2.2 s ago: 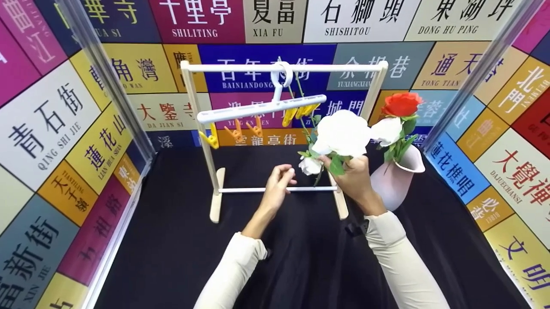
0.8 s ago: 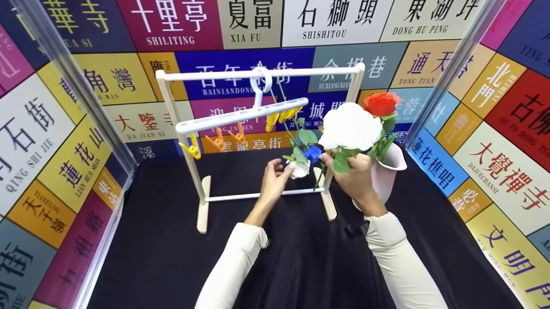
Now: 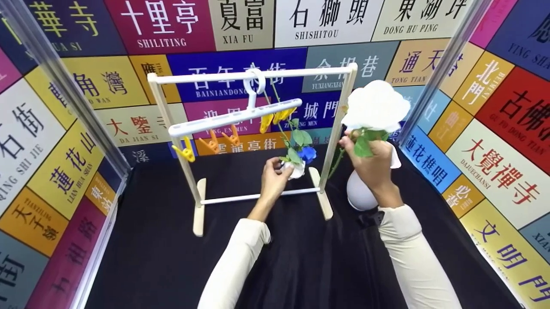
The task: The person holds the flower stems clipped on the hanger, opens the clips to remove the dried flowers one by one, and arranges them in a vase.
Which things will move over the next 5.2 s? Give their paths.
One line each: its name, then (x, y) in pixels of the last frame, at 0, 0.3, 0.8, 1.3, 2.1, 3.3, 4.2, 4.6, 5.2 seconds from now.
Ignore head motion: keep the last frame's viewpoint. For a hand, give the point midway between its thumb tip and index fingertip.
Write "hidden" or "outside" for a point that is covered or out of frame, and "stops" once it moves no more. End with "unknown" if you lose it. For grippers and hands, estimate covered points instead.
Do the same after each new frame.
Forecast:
white rose: (375, 116) (394, 106) (420, 99) (440, 91) (487, 67) (454, 80) (428, 96) (419, 102) (409, 112)
right hand: (350, 134) (366, 128) (385, 121) (399, 113) (431, 95) (417, 108) (403, 122) (399, 128) (393, 139)

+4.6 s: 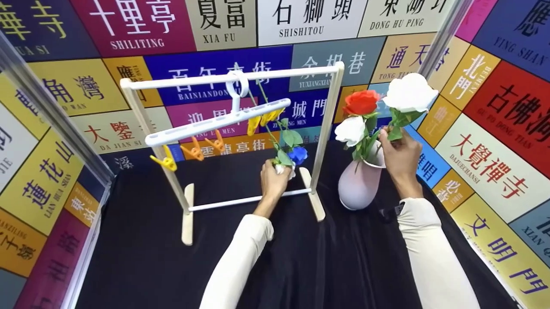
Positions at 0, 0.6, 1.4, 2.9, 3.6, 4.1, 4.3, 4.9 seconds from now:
white rose: (408, 100) (398, 110) (380, 119) (381, 130) stops
pale pink rose: (284, 167) (282, 169) (281, 174) (279, 181) (278, 183) stops
yellow clip: (265, 119) (265, 119) (265, 119) (265, 119) (265, 119) (265, 119) (265, 119) (268, 133)
left hand: (288, 160) (287, 164) (285, 169) (286, 178) (286, 180) (286, 181) stops
right hand: (389, 127) (383, 138) (379, 149) (383, 140) (349, 122) (298, 129) (289, 128) (279, 127)

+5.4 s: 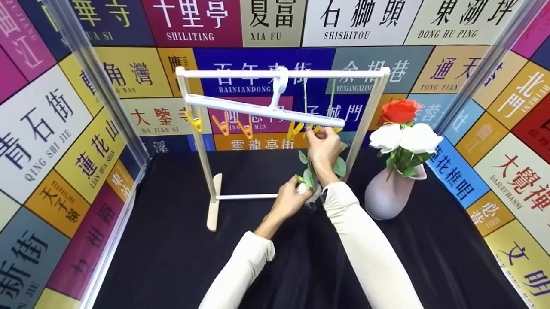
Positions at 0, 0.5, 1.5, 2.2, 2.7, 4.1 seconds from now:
pale pink rose: (307, 185) (307, 188) (306, 205) (307, 214) (310, 214) (315, 205)
left hand: (314, 185) (313, 187) (314, 200) (315, 207) (318, 207) (318, 195)
right hand: (316, 127) (316, 128) (320, 129) (320, 130) (316, 147) (311, 174)

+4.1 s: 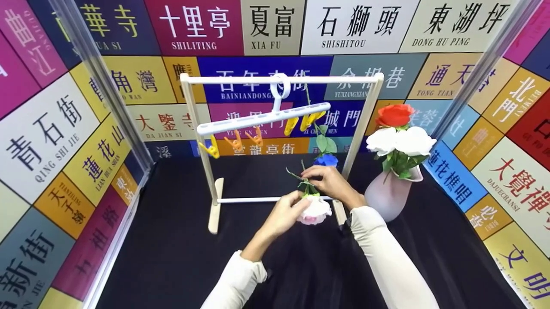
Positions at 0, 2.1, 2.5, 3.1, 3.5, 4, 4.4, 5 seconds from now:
pale pink rose: (314, 207) (357, 162) (360, 160) (365, 159) (368, 158) (386, 152) (393, 139) (428, 126)
blue rose: (326, 156) (330, 154) (330, 157) (332, 154) (336, 155) (335, 156) (336, 159) (337, 161)
left hand: (316, 197) (320, 155) (325, 158) (332, 158) (335, 160) (334, 162) stops
right hand: (310, 176) (357, 164) (357, 163) unknown

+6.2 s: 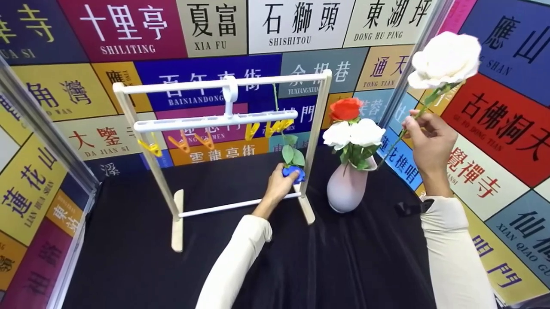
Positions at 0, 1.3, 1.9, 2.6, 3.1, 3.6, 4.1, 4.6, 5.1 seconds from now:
pale pink rose: (443, 66) (407, 108) (390, 124) (385, 145) (381, 159) stops
blue rose: (293, 169) (294, 174) (295, 175) (294, 176) (294, 176) (295, 177) (294, 178) stops
right hand: (413, 114) (385, 137) (380, 151) unknown

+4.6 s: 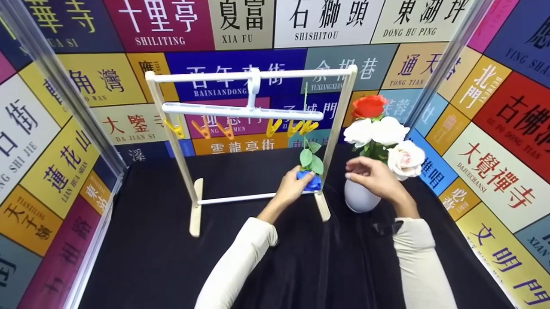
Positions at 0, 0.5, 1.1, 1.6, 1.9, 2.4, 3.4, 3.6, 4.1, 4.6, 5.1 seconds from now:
blue rose: (311, 175) (310, 176) (310, 177) (310, 178) (309, 179) (308, 180) (310, 186) (310, 186) (309, 187) (309, 194) (307, 199)
left hand: (317, 171) (317, 171) (317, 173) (317, 174) (316, 175) (316, 177) (318, 182) (319, 182) (319, 181) (319, 188) (316, 193)
right hand: (351, 168) (335, 138) (319, 122) stops

